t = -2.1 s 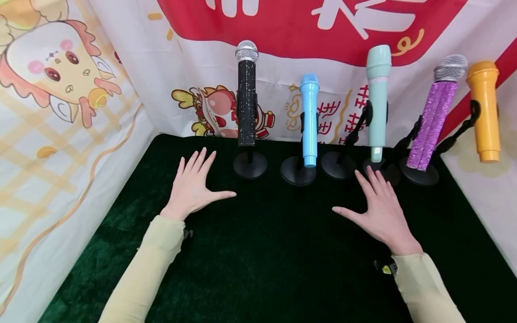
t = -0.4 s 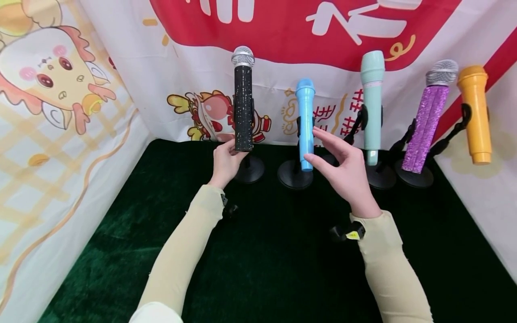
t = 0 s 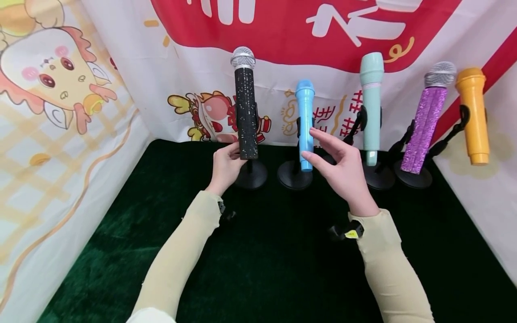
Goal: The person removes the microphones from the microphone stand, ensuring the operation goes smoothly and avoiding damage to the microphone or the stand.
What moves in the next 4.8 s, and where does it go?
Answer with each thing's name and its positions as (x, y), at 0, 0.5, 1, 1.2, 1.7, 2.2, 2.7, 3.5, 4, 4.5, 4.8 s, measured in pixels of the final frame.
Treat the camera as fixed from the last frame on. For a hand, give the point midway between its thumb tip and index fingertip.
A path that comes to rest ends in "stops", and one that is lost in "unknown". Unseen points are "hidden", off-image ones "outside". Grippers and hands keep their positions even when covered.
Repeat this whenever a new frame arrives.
black glitter microphone: (246, 104) (262, 125) (280, 142) (285, 146) (284, 148) (283, 148) (284, 146) (285, 133) (285, 133) (284, 133) (285, 129)
black microphone stand: (250, 164) (264, 191) (273, 208) (276, 212) (276, 212) (276, 213) (276, 211) (276, 199) stops
left hand: (245, 148) (260, 167) (273, 182) (276, 186) stops
right hand: (304, 142) (307, 144) (303, 147) (302, 149) (290, 141) (280, 134) (281, 131) (283, 115) (281, 132) (280, 136) (281, 131)

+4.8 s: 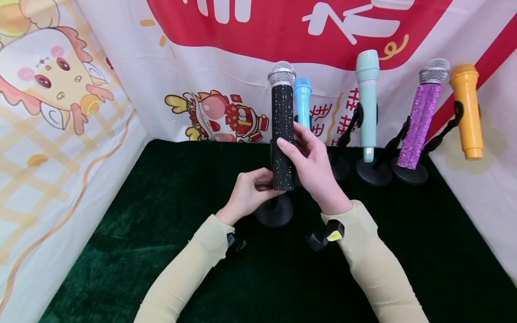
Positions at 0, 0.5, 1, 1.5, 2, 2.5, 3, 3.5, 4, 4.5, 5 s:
black glitter microphone: (283, 127) (284, 122) (281, 119) (283, 112) (284, 99) (289, 82) (316, 60) (319, 70) (325, 92) (335, 109) (343, 122)
black microphone stand: (275, 196) (276, 191) (275, 189) (276, 185) stops
right hand: (279, 129) (281, 121) (277, 116) (278, 110) (281, 98) (283, 83) (311, 59) (315, 76) (320, 99) (330, 117) (339, 129)

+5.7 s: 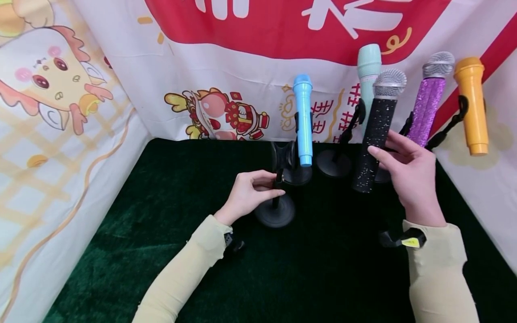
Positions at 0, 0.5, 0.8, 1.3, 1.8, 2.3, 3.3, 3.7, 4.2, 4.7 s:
black glitter microphone: (377, 132) (413, 132) (438, 135) (458, 151) (443, 189) (437, 217) (434, 222) stops
right hand: (373, 139) (408, 142) (430, 145) (451, 159) (439, 190) (434, 210) (433, 216) (433, 205) (417, 187) (378, 178)

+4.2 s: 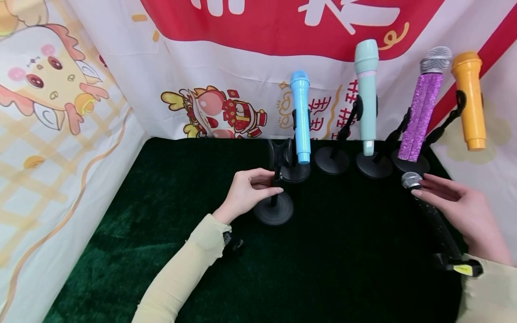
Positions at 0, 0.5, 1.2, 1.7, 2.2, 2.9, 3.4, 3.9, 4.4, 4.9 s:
right hand: (415, 184) (376, 175) (314, 167) (280, 159) (274, 163) (273, 165) (273, 166) (273, 168) (272, 169) (272, 173)

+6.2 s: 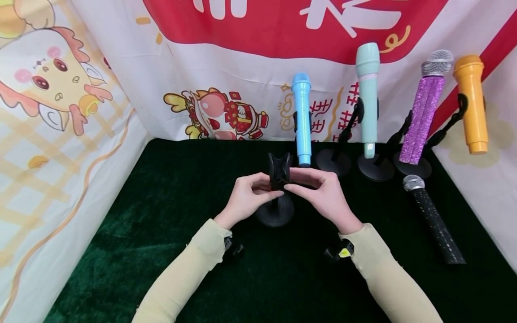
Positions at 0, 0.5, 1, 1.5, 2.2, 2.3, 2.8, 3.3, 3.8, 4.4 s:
black microphone stand: (276, 188) (274, 188) (248, 176) (208, 161) (175, 146) (172, 145) (167, 142) stops
light blue microphone: (303, 119) (303, 119) (303, 119) (303, 119) (303, 119) (303, 119) (303, 119) (303, 119) (306, 122) (303, 140)
black microphone stand: (296, 158) (296, 158) (296, 158) (296, 158) (296, 158) (296, 158) (296, 158) (294, 162) (297, 166) (292, 182)
left hand: (275, 186) (273, 185) (247, 171) (206, 153) (171, 139) (168, 138) (162, 135) (159, 139) (174, 144) (219, 157)
right hand: (285, 177) (300, 177) (303, 163) (301, 150) (290, 145) (290, 144) (292, 140) (294, 138) (297, 141) (296, 160)

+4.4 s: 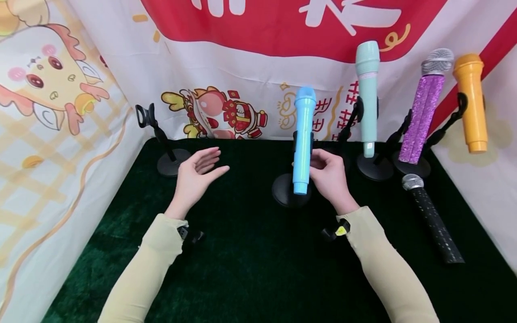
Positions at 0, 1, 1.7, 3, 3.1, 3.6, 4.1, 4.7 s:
light blue microphone: (303, 140) (285, 163) (285, 164) (284, 163) (284, 163) (284, 162) (282, 159) (282, 154)
black microphone stand: (292, 182) (277, 202) (277, 209) stops
left hand: (218, 156) (263, 181) (278, 185) stops
right hand: (295, 159) (285, 177) (299, 151) (280, 145) (280, 145) (278, 143) (277, 138) (277, 134)

